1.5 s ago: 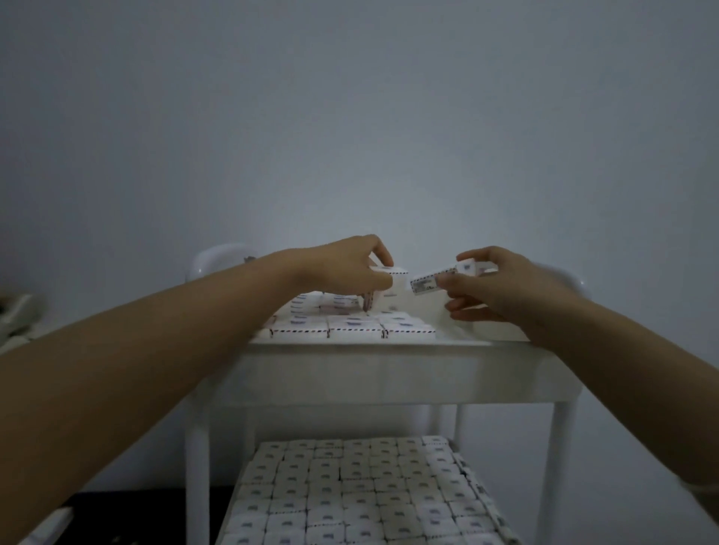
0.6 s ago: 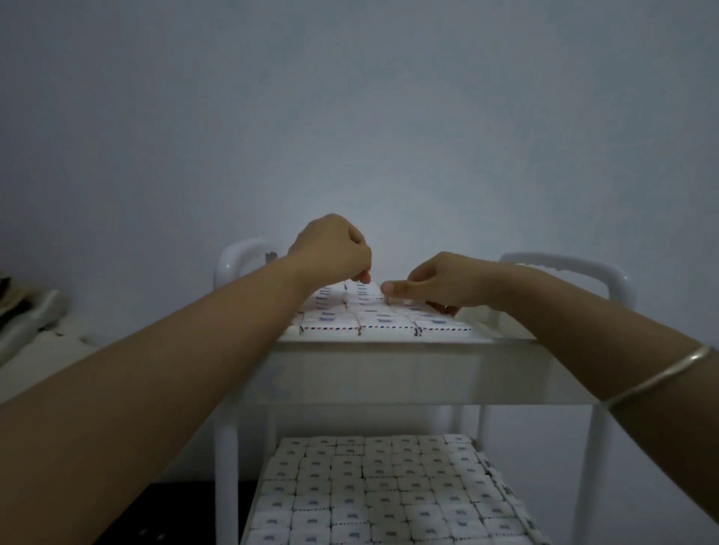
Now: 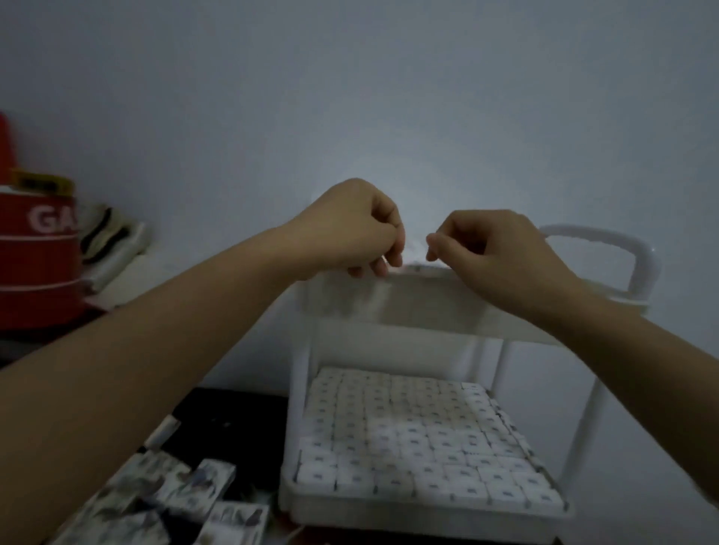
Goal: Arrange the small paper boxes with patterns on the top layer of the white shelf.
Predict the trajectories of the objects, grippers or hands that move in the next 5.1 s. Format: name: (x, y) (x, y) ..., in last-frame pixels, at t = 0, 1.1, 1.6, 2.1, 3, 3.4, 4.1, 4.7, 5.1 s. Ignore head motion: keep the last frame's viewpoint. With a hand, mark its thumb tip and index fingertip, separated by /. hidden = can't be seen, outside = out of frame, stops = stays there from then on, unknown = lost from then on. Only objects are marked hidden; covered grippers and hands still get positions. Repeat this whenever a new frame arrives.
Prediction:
white box with striped border: hidden outside outside (182, 501) (474, 200) (449, 235) hidden hidden hidden
white box with striped border: hidden (221, 530) (220, 539) (308, 469) (531, 230) (504, 232) (455, 242) hidden hidden
left hand: (375, 234)/(398, 251) outside outside (182, 506)/(215, 445) (486, 188)/(477, 197) (457, 231)/(457, 220) (429, 225)/(448, 246) (401, 210)/(428, 235) (159, 429)/(184, 454)
right hand: (428, 229)/(430, 256) (239, 492)/(226, 477) (200, 542)/(227, 491) (300, 456)/(291, 418) (528, 206)/(536, 198) (496, 219)/(505, 204) (450, 244)/(448, 233) (467, 218)/(441, 214) (242, 439)/(211, 445)

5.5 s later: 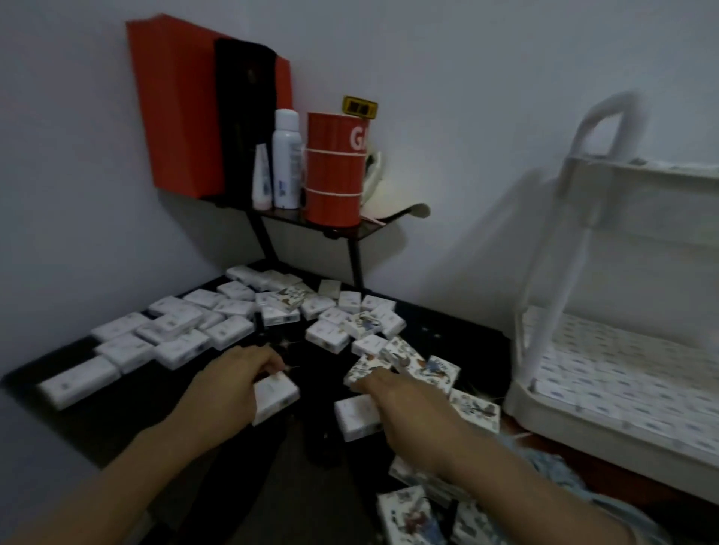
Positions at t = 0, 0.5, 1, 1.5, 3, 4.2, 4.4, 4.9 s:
white box with striped border: (273, 396) (280, 388) (391, 320) outside outside hidden hidden hidden
white box with striped border: (358, 417) (354, 406) (493, 341) outside outside hidden hidden hidden
left hand: (254, 383)/(286, 365) (287, 400)/(280, 372) (407, 341)/(405, 299) outside outside (715, 90)/outside (541, 190)/(571, 207) (245, 327)/(265, 328)
right hand: (382, 409)/(347, 378) (353, 424)/(344, 373) (488, 346)/(478, 317) outside outside outside (667, 186)/(651, 202) (354, 338)/(339, 323)

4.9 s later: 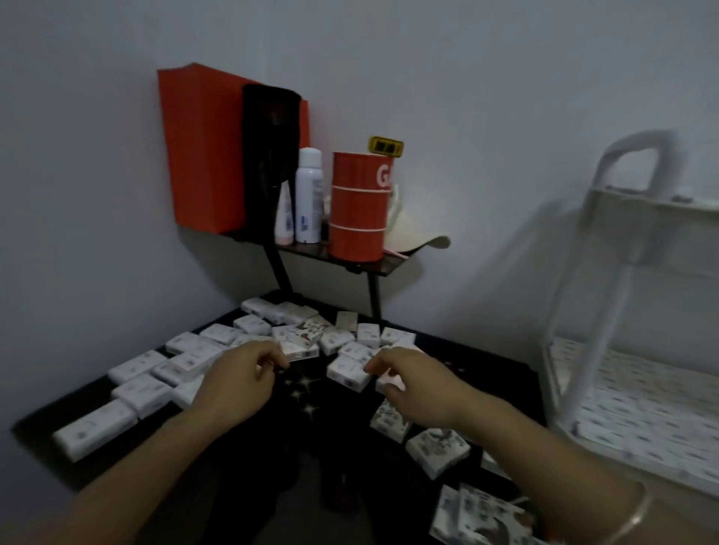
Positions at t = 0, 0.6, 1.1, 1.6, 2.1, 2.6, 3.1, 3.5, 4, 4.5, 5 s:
white box with striped border: (189, 391) (279, 389) (293, 428) (408, 410) outside outside outside outside outside outside outside
white box with striped border: (348, 373) (335, 418) (339, 447) (477, 422) outside outside outside outside hidden hidden hidden
left hand: (266, 367)/(288, 368) (278, 395)/(283, 379) (296, 434)/(292, 416) (394, 415)/(409, 376) outside outside outside outside outside outside outside
right hand: (382, 379)/(364, 362) (337, 413)/(341, 403) (337, 464)/(335, 421) (468, 437)/(460, 381) outside outside outside outside outside outside outside

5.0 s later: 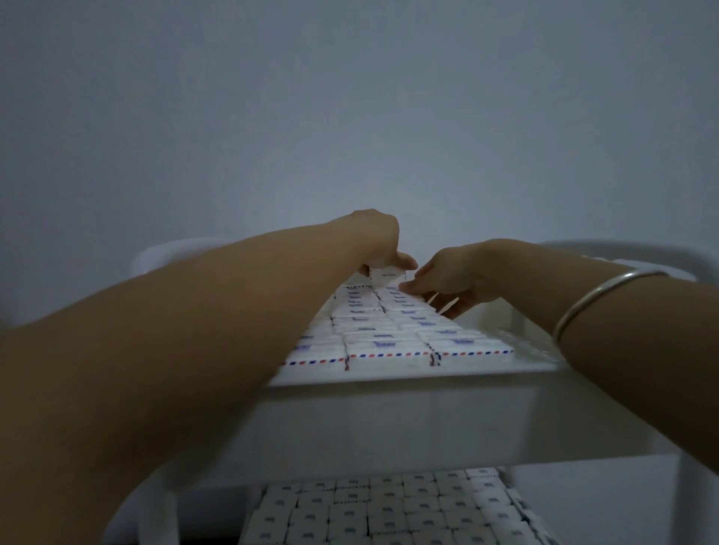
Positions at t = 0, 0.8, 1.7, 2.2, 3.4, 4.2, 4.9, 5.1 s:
white box with striped border: outside outside outside hidden outside (449, 289) (470, 276) (488, 311)
white box with striped border: hidden hidden hidden outside outside (615, 283) (524, 321) hidden
left hand: (418, 263)/(376, 259) (393, 264)/(395, 271) unknown
right hand: (399, 288)/(408, 301) (428, 275)/(418, 280) outside outside outside (692, 249)/(684, 202) (501, 315)/(597, 324) (513, 273)/(549, 356)

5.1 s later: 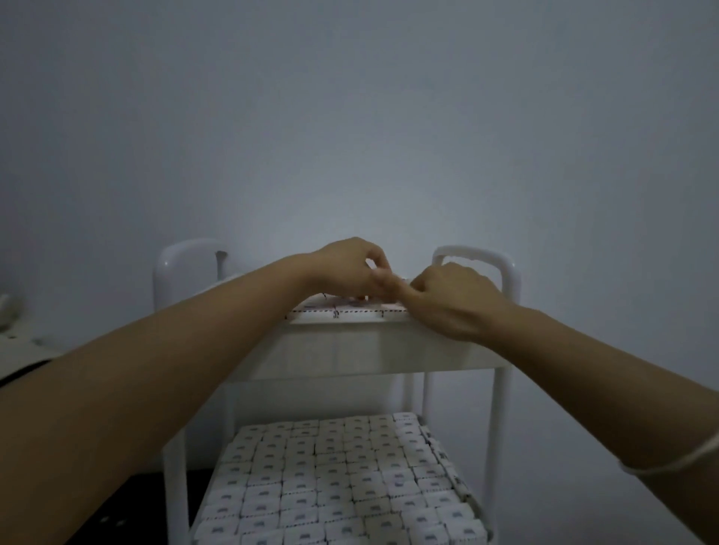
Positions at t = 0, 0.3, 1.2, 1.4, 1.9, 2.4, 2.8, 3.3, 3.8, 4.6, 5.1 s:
white box with striped border: outside outside outside outside outside outside outside outside outside (379, 244) (400, 299)
white box with striped border: outside outside outside outside outside outside outside outside (145, 529) (443, 288) (415, 258)
left hand: (392, 289)/(388, 280) (408, 296)/(396, 299) (353, 261)/(369, 270) (212, 335)/(235, 349) outside outside outside outside outside/(35, 466) (377, 235)/(377, 207) (387, 292)/(395, 290)
right hand: (377, 268)/(418, 319) (421, 270)/(419, 301) (385, 272)/(381, 282) (205, 459)/(215, 470) outside outside outside outside (149, 490)/(149, 487) (444, 284)/(431, 255) (397, 241)/(420, 266)

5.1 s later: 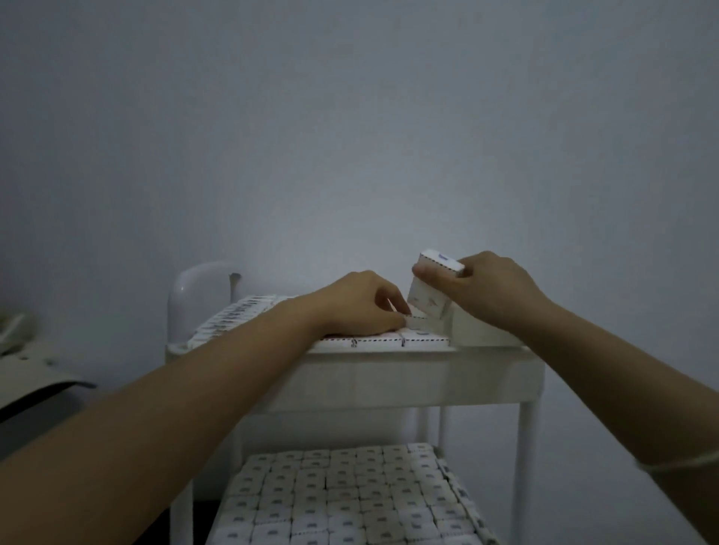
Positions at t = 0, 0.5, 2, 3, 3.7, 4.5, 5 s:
white box with striped border: (435, 283) (406, 314) hidden hidden hidden hidden hidden
white box with striped border: hidden hidden outside outside (3, 540) (400, 285) (401, 314)
white box with striped border: hidden hidden outside outside outside (465, 276) (422, 270)
left hand: (405, 318)/(413, 315) (370, 294)/(390, 306) outside outside outside/(62, 474) (398, 274)/(411, 257) (394, 307)/(401, 297)
right hand: (415, 266)/(439, 291) (393, 311)/(408, 311) outside/(4, 514) outside (111, 542)/(103, 503) (440, 256)/(460, 243) (404, 255)/(433, 244)

